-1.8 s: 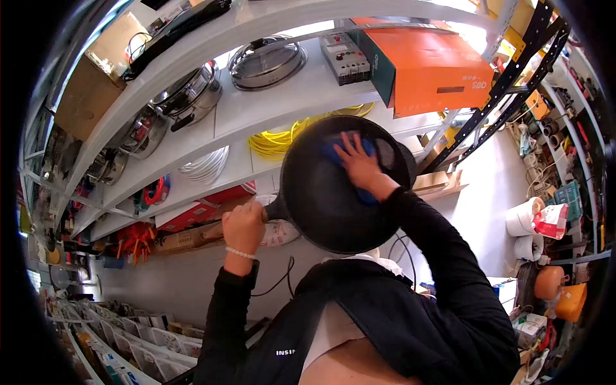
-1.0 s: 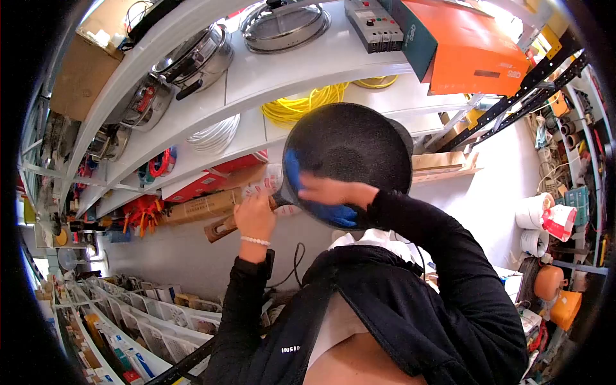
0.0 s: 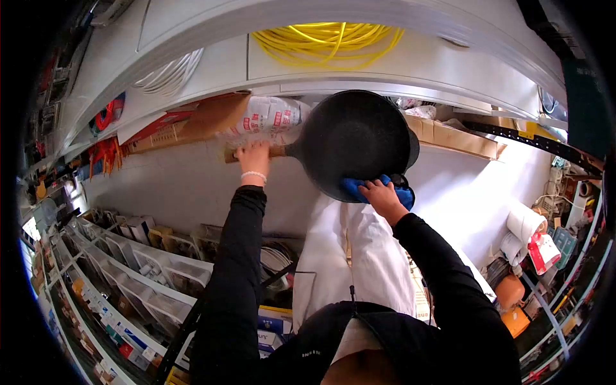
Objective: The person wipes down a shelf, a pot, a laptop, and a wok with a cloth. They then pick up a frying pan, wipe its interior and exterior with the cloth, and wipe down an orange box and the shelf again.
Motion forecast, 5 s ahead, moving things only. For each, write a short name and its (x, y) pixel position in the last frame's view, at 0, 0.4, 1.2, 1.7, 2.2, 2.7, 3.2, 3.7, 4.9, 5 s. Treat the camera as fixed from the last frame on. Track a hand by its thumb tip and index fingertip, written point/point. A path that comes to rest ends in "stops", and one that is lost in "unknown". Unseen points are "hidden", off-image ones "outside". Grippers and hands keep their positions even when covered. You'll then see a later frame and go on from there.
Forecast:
black frying pan with wooden handle: (355, 145) (347, 147) (365, 157) stops
blue cleaning cloth: (375, 191) (379, 178) (341, 257) (338, 319) hidden hidden hidden hidden hidden hidden
left hand: (266, 152)/(268, 146) (275, 140)/(273, 136) (249, 118)/(248, 111) (458, 226)/(485, 202) unknown
right hand: (371, 195)/(364, 189) (378, 186)/(375, 169) (318, 256)/(319, 222) (299, 312)/(313, 287) unknown

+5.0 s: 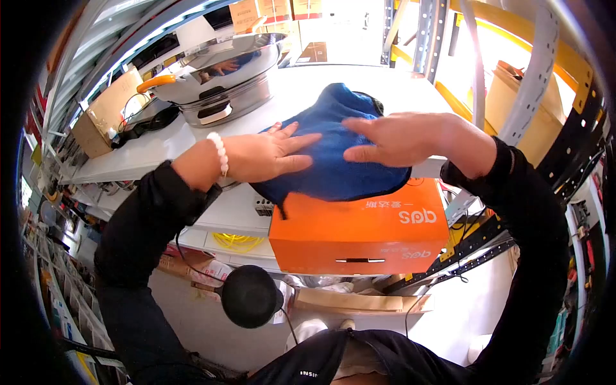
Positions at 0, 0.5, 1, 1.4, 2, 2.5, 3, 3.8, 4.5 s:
blue cleaning cloth: (334, 149) (320, 128) (339, 104) (343, 139) (357, 95) (385, 75) (407, 87) (419, 118) (450, 163)
left hand: (311, 172)/(317, 139) (307, 134)/(320, 107) (311, 101)/(319, 94) (317, 162)/(321, 116) (355, 108)/(336, 81) (378, 84)/(359, 70) (393, 98)/(384, 81) (399, 142)/(393, 108) (415, 187)/(427, 167)
right hand: (347, 156)/(343, 127) (339, 114)/(333, 95) (345, 101)/(358, 93) (369, 143)/(380, 115) (375, 94)/(374, 76) (391, 79)/(401, 70) (418, 92)/(436, 88) (445, 117)/(448, 112) (476, 168)/(480, 165)

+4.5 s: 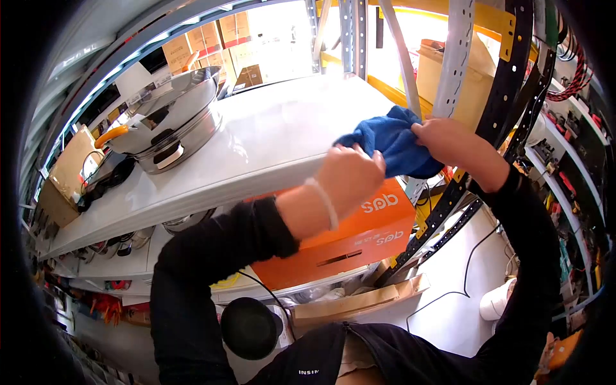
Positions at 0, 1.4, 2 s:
blue cleaning cloth: (393, 144) (445, 178) (381, 126)
left hand: (366, 175)/(372, 154) (374, 131)/(372, 130) (299, 171)/(296, 145)
right hand: (420, 142)/(423, 138) (505, 161)/(500, 166) (378, 156)/(387, 121)

